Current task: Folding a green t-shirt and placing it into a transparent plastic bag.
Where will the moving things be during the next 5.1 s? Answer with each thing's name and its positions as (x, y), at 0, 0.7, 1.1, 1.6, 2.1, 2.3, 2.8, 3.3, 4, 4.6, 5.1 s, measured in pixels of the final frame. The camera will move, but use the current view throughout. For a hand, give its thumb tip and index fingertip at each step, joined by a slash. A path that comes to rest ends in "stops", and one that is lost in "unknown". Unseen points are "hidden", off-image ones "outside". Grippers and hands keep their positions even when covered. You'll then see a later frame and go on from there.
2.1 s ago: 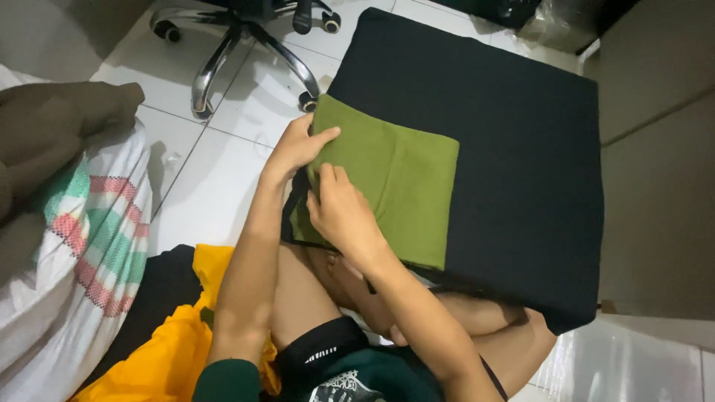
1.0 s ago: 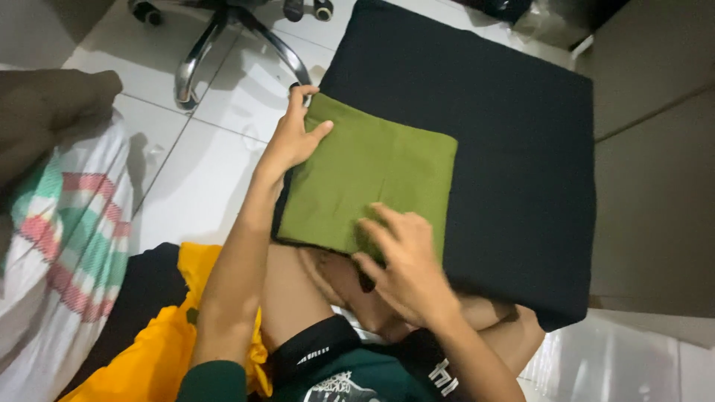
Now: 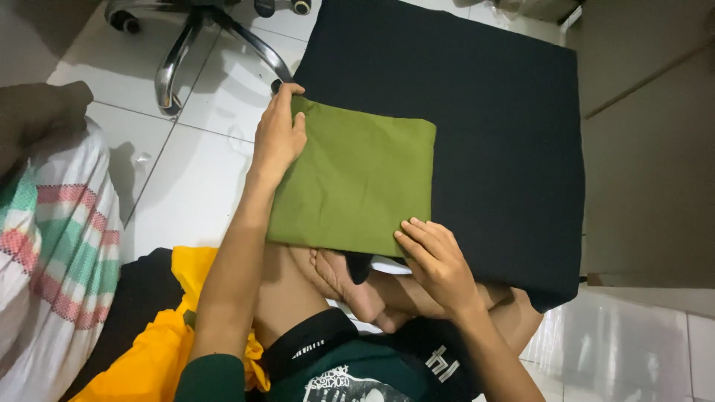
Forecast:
green t-shirt: (354, 179) (358, 185) (357, 183) (358, 184) (359, 186) (360, 184) (359, 179) (357, 175) (361, 185) (356, 193) (362, 184)
left hand: (298, 117)/(302, 92) (307, 94)/(303, 90) (298, 89)/(293, 86) (310, 97)/(295, 96) (305, 98)/(298, 99) (304, 96)/(294, 99) (338, 156)/(324, 126) (343, 186)/(340, 153) (349, 127)/(327, 103) (332, 98)/(310, 80) (343, 75)/(319, 51)
right hand: (404, 244)/(394, 233) (396, 137)/(400, 126) (403, 129)/(407, 127) (407, 118)/(418, 138) (336, 184)/(343, 147) (369, 165)/(391, 132) (387, 154)/(405, 127) (357, 206)/(369, 168) (379, 183)/(394, 151) (422, 113)/(420, 100) (354, 203)/(351, 158)

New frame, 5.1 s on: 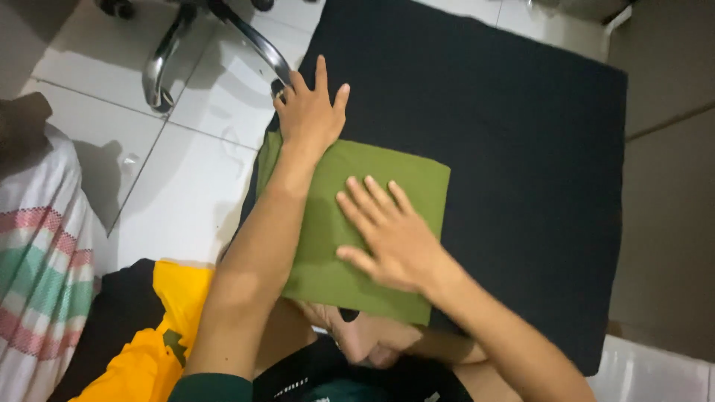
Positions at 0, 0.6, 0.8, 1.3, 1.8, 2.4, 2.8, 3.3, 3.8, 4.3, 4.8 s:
green t-shirt: (352, 227) (352, 227) (351, 228) (353, 229) (348, 229) (335, 214) (431, 155) (414, 209) (420, 215) (426, 204) (425, 202)
left hand: (342, 88)/(316, 58) (341, 93)/(314, 64) (344, 92)/(315, 63) (345, 93)/(318, 66) (341, 88)/(312, 60) (327, 98)/(356, 106) (367, 167)/(358, 131) (361, 128)/(348, 124) (368, 162)/(349, 134) (350, 246)/(351, 240) (363, 237)/(361, 238)
right hand: (341, 250)/(342, 194) (361, 219)/(365, 182) (410, 168)/(433, 137) (390, 227)/(379, 200) (408, 321)/(398, 287) (438, 223)/(438, 212) (564, 124)/(549, 143) (494, 172)/(504, 166) (497, 199)/(527, 177) (470, 285)/(470, 276) (462, 288)/(465, 280)

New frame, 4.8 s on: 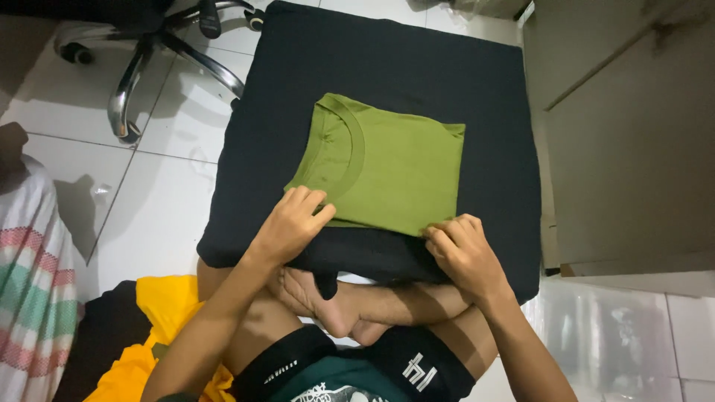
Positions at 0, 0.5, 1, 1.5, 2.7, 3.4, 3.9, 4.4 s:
left hand: (331, 207)/(329, 209) (305, 206)/(320, 212) (306, 211)/(313, 215) (319, 205)/(299, 184) (337, 92)/(308, 62) (334, 199)/(315, 175) (325, 205)/(320, 199) (333, 129)/(319, 125)
right hand: (425, 239)/(426, 231) (443, 227)/(437, 221) (439, 250)/(442, 242) (439, 239)/(439, 235) (441, 193)/(459, 213) (452, 141)/(455, 149) (449, 146)/(455, 150) (435, 150)/(447, 149)

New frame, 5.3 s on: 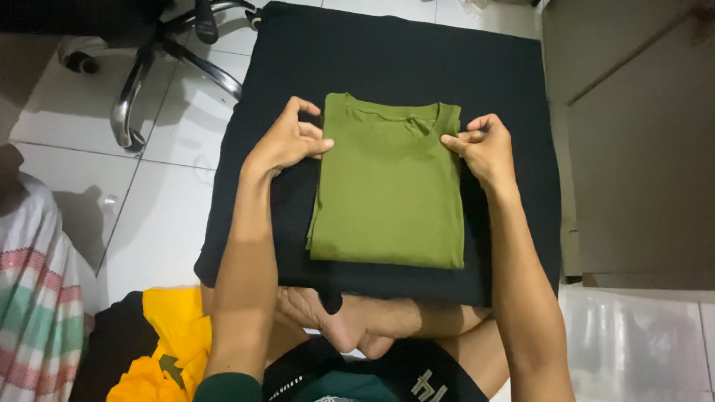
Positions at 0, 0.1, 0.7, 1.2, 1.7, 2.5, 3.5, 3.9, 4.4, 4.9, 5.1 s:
left hand: (330, 145)/(314, 111) (329, 145)/(310, 121) (341, 213)/(322, 190) (327, 222)/(313, 212) (328, 203)/(308, 198) (336, 215)/(312, 192) (341, 119)/(319, 106) (337, 104)/(316, 99) (335, 96)/(320, 88) (332, 106)/(319, 88) (330, 101)/(316, 89)
right hand: (444, 139)/(468, 127) (442, 137)/(470, 128) (450, 137)/(473, 125) (448, 136)/(469, 124) (449, 139)/(471, 122) (449, 139)/(471, 123) (315, 265)/(325, 236) (314, 246)/(311, 245) (411, 155)/(411, 145) (444, 131)/(459, 141) (458, 123)/(452, 124)

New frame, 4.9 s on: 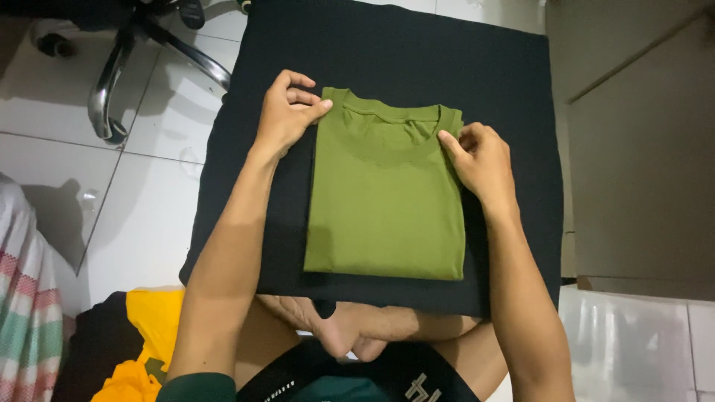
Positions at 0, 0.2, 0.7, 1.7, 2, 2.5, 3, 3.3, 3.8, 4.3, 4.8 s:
left hand: (326, 105)/(312, 86) (325, 100)/(310, 87) (321, 100)/(310, 88) (326, 108)/(313, 85) (328, 104)/(316, 87) (325, 102)/(315, 85) (323, 99)/(316, 89) (323, 96)/(321, 92) (335, 96)/(327, 93) (332, 94)/(321, 81) (378, 144)/(376, 129)
right hand: (443, 135)/(459, 145) (458, 128)/(453, 128) (462, 123)/(464, 118) (452, 128)/(467, 107) (450, 125)/(464, 113) (308, 240)/(319, 189) (330, 271)/(325, 216) (403, 257)/(433, 208) (418, 150)/(453, 130) (451, 125)/(465, 122) (393, 157)/(398, 127)

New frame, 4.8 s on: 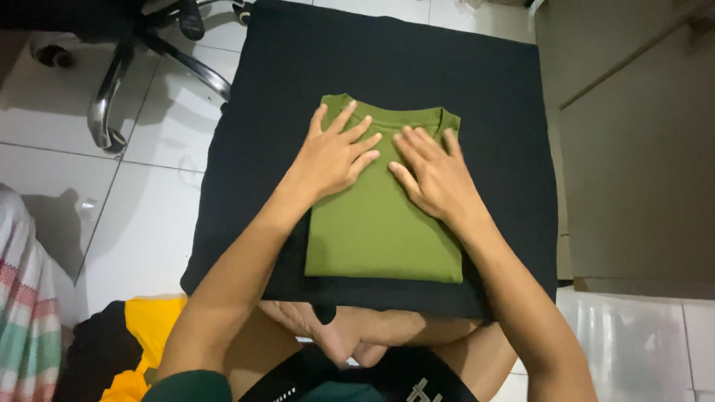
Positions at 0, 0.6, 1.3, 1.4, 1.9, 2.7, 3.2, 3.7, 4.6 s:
left hand: (378, 155)/(376, 141) (383, 156)/(362, 130) (369, 159)/(367, 125) (375, 167)/(377, 137) (365, 156)/(369, 131) (367, 156)/(370, 131) (368, 152)/(366, 123) (369, 157)/(370, 141) (359, 143)/(349, 127)
right hand: (393, 167)/(397, 138) (383, 158)/(415, 136) (387, 167)/(402, 136) (378, 183)/(378, 154) (390, 169)/(382, 135) (378, 153)/(386, 120) (381, 154)/(401, 125) (374, 181)/(387, 152) (415, 154)/(427, 139)

